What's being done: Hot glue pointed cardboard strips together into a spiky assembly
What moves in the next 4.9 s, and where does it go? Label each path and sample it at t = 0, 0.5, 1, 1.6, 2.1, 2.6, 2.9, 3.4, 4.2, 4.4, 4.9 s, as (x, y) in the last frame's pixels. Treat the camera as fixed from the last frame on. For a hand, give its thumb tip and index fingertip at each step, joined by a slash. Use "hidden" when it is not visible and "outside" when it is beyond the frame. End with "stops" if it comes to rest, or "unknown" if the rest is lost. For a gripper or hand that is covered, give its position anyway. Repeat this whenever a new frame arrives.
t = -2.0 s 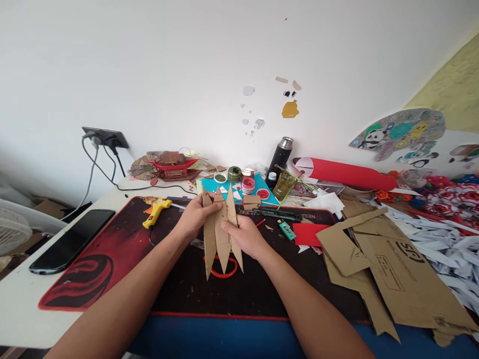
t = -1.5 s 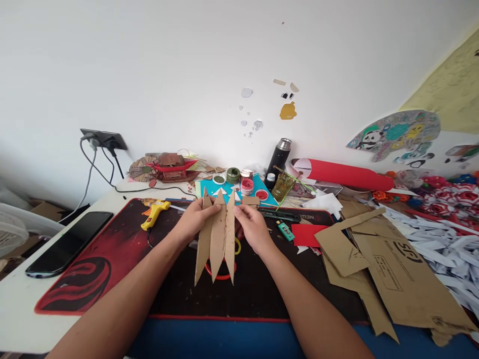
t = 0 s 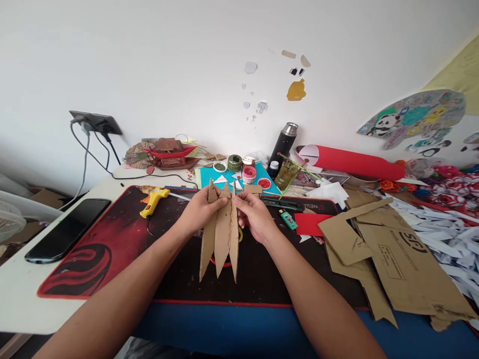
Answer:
three-strip pointed cardboard assembly: (223, 229) (221, 230) (219, 233) (217, 235) (219, 234) (222, 224) (223, 220) (224, 219) (242, 192) stops
left hand: (231, 199)/(222, 197) (229, 199)/(223, 199) (229, 202)/(221, 202) (226, 204)/(222, 203) (226, 203)/(222, 203) (227, 193)/(219, 195) (227, 191)/(223, 191) (224, 193)/(218, 191) (243, 220)/(239, 215) stops
right hand: (232, 196)/(237, 201) (231, 199)/(235, 206) (230, 202)/(235, 209) (228, 204)/(234, 210) (228, 203)/(235, 210) (232, 195)/(228, 203) (227, 202)/(225, 201) (226, 205)/(224, 207) (247, 188)/(243, 190) stops

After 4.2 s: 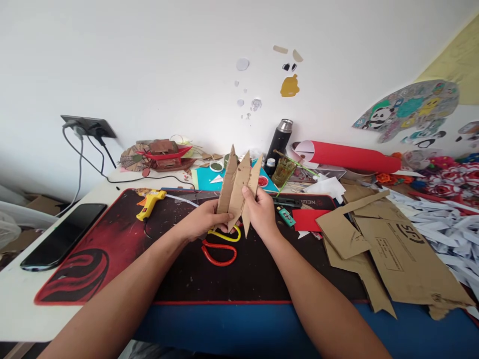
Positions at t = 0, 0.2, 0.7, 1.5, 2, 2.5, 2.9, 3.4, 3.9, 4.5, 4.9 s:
three-strip pointed cardboard assembly: (239, 190) (238, 190) (238, 187) (242, 187) (240, 190) (229, 201) (232, 203) (232, 207) stops
left hand: (240, 219)/(237, 214) (240, 217)/(235, 214) (240, 215)/(234, 216) (234, 206)/(230, 208) (228, 207)/(223, 209) (230, 200)/(231, 192) (235, 204)/(234, 196) (239, 207)/(239, 201) (231, 196)/(243, 207) (242, 216)/(243, 209) (242, 218)/(244, 205)
right hand: (244, 187)/(240, 189) (242, 187)/(239, 188) (241, 189)/(237, 191) (245, 185)/(242, 188) (240, 190)/(238, 191) (247, 182)/(233, 193) (248, 183)/(228, 187) (246, 185)/(224, 192) (240, 187)/(228, 202) (234, 189)/(225, 199) (251, 182)/(226, 196)

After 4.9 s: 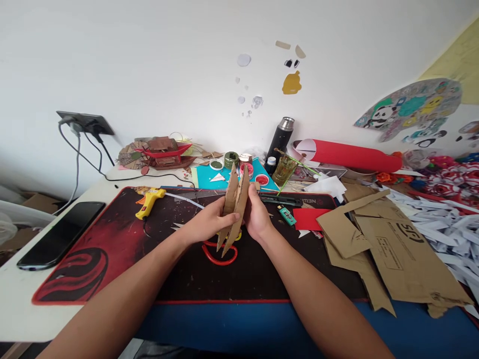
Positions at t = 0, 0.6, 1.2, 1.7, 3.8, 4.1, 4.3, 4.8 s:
three-strip pointed cardboard assembly: (235, 208) (236, 211) (238, 219) (239, 218) (240, 203) (242, 208) (242, 208) (233, 188)
left hand: (243, 217)/(244, 204) (243, 219)/(241, 209) (251, 229)/(250, 213) (249, 231)/(246, 218) (249, 228)/(245, 204) (250, 234)/(243, 198) (250, 234)/(241, 198) (243, 211)/(233, 196)
right hand: (252, 181)/(226, 194) (247, 182)/(232, 192) (250, 180)/(235, 195) (250, 180)/(235, 193) (247, 182)/(233, 189) (254, 178)/(238, 191) (252, 179)/(238, 192) (236, 187)/(229, 186)

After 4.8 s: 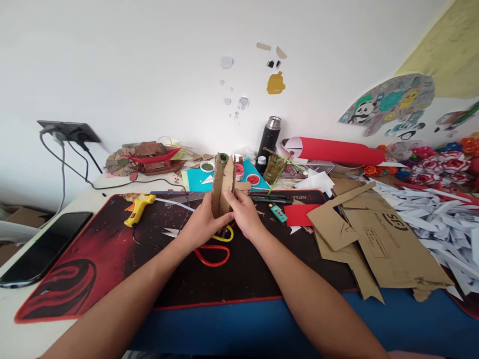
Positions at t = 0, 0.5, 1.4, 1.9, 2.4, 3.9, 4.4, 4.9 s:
three-strip pointed cardboard assembly: (222, 189) (212, 205) (216, 204) (215, 205) (212, 196) (200, 201) stops
left hand: (233, 212)/(224, 197) (208, 190)/(210, 193) (215, 200)/(210, 194) (213, 201)/(212, 197) (204, 184)/(212, 182) (205, 183)/(204, 185) (203, 185)/(212, 184) (212, 188)/(210, 187)
right hand: (225, 188)/(219, 187) (223, 191)/(216, 201) (220, 202)/(220, 208) (220, 204)/(221, 210) (217, 201)/(214, 206) (194, 222)/(198, 203) stops

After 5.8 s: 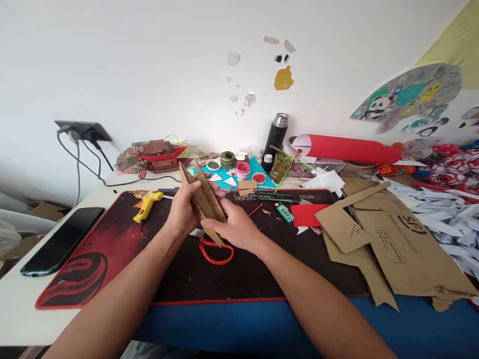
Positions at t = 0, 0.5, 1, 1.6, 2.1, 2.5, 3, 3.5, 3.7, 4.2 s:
three-strip pointed cardboard assembly: (205, 202) (203, 200) (212, 193) (203, 193) (205, 195) (207, 196) (204, 200) stops
left hand: (202, 182)/(209, 176) (194, 179)/(201, 169) (208, 180)/(210, 175) (206, 180)/(203, 178) (208, 192)/(212, 178) (211, 183)/(211, 183) (214, 183)/(212, 188) stops
right hand: (200, 222)/(207, 208) (199, 224)/(215, 217) (206, 214)/(215, 204) (215, 201)/(215, 213) (220, 207)/(225, 220) (216, 209)/(222, 222) (213, 201)/(219, 220) (211, 204)/(217, 221) (208, 207)/(216, 221) (208, 208)/(214, 221)

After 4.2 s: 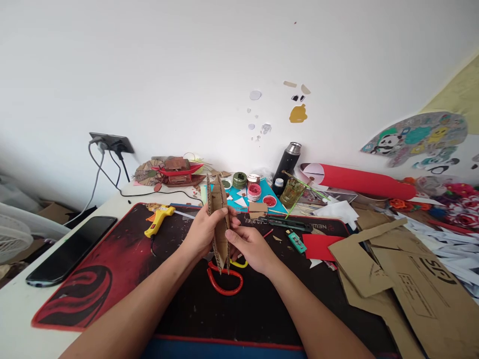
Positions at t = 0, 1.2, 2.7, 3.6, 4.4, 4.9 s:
three-strip pointed cardboard assembly: (219, 222) (222, 215) (229, 216) (223, 212) (226, 215) (225, 217)
right hand: (224, 231)/(225, 244) (231, 224)/(236, 238) (233, 227)/(234, 235) (231, 230)/(230, 238) (231, 234)/(232, 244) (225, 232)/(229, 242)

